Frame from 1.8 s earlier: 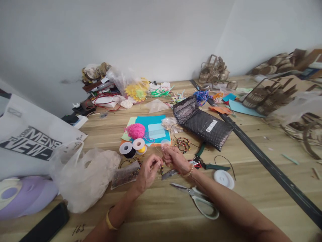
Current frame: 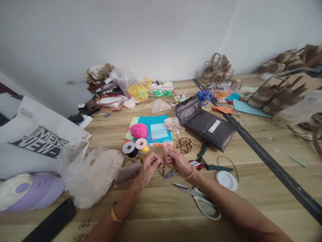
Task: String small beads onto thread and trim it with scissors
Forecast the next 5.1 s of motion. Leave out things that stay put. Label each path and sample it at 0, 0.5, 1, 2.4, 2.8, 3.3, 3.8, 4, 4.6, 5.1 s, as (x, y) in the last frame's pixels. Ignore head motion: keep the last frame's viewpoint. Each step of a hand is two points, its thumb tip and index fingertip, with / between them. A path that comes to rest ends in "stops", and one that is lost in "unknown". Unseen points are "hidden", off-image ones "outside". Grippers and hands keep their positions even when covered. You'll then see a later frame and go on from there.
small string of brown beads: (163, 168) (157, 163) (160, 159) (155, 160) (158, 160) (158, 163) (159, 162) (157, 163) (160, 166) (160, 167)
left hand: (162, 159)/(160, 163) (156, 154)/(155, 157) (161, 160)/(158, 157) (157, 156)/(156, 157) (157, 156)/(157, 161) (157, 157)/(157, 162) (158, 157)/(158, 159) (158, 158)/(159, 160) (160, 161)/(160, 164) (160, 164)/(161, 167)
right hand: (165, 151)/(170, 157) (166, 152)/(167, 158) (167, 152)/(168, 158) (165, 151)/(166, 151) (159, 161)/(162, 166) (159, 163)/(163, 167) (162, 157)/(164, 163) (162, 156)/(165, 162) (162, 159)/(166, 162) (161, 159)/(160, 162)

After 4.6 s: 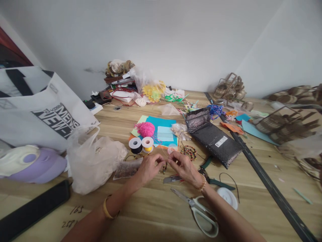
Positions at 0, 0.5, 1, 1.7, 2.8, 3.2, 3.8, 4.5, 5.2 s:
right hand: (168, 160)/(171, 165) (168, 161)/(165, 163) (168, 161)/(164, 162) (166, 163)/(165, 166) (171, 158)/(166, 157) (169, 161)/(165, 161) (167, 162)/(166, 163) stops

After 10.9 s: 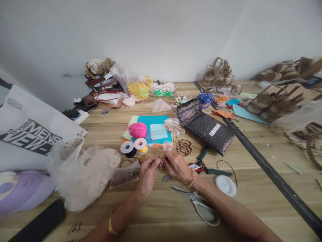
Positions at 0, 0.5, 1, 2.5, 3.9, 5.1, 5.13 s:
left hand: (161, 160)/(161, 164) (160, 160)/(160, 163) (158, 159)/(159, 163) (160, 160)/(157, 158) (166, 164)/(166, 165) stops
right hand: (164, 160)/(164, 162) (164, 159)/(165, 162) (165, 159)/(165, 163) (166, 161)/(169, 166) (167, 149)/(166, 154) (167, 150)/(171, 158) (168, 149)/(171, 157)

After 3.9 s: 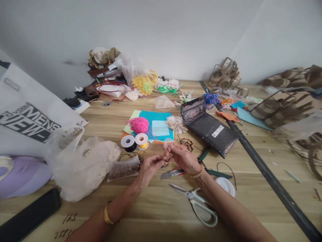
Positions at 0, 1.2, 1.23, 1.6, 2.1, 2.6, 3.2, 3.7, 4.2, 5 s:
small string of brown beads: (167, 160) (165, 165) (165, 164) (162, 162) (162, 165) (161, 159) (164, 158) (159, 163) (156, 158) (159, 157)
red utility knife: (174, 173) (174, 173) (174, 173) (174, 173) (174, 173) (174, 173) (174, 173) (174, 173) (174, 173) (181, 174)
left hand: (167, 161)/(167, 162) (165, 162)/(166, 164) (165, 161)/(166, 164) (163, 157)/(164, 164) (161, 159)/(160, 166) (160, 153)/(160, 162) (165, 161)/(169, 158) (162, 159)/(162, 160) (163, 159)/(159, 161) (161, 151)/(163, 154)
right hand: (170, 146)/(168, 151) (170, 147)/(173, 155) (170, 146)/(173, 154) (168, 149)/(170, 156) (165, 154)/(169, 159) (171, 146)/(169, 151) (167, 152)/(166, 160) (170, 148)/(170, 156) (164, 153)/(166, 162) (193, 169)/(188, 160)

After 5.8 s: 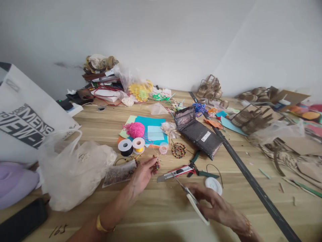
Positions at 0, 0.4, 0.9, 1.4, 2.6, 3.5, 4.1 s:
small string of brown beads: (155, 165) (155, 164) (157, 166) (159, 169) (159, 168) (155, 156) (158, 161)
white-handled scissors: (192, 200) (184, 192) (173, 180) (168, 175) (168, 175) (174, 185) (178, 191)
left hand: (157, 160)/(157, 159) (157, 160)/(157, 157) (158, 162)/(157, 161) (160, 163)/(159, 163) (163, 165)/(163, 162) (158, 161)/(154, 160) (162, 167)/(160, 166)
right hand: (195, 207)/(184, 188) (180, 203)/(172, 181) (171, 188)/(168, 171) (170, 180)/(167, 166) (170, 181)/(167, 166) (178, 188)/(170, 177) (163, 169)/(163, 171)

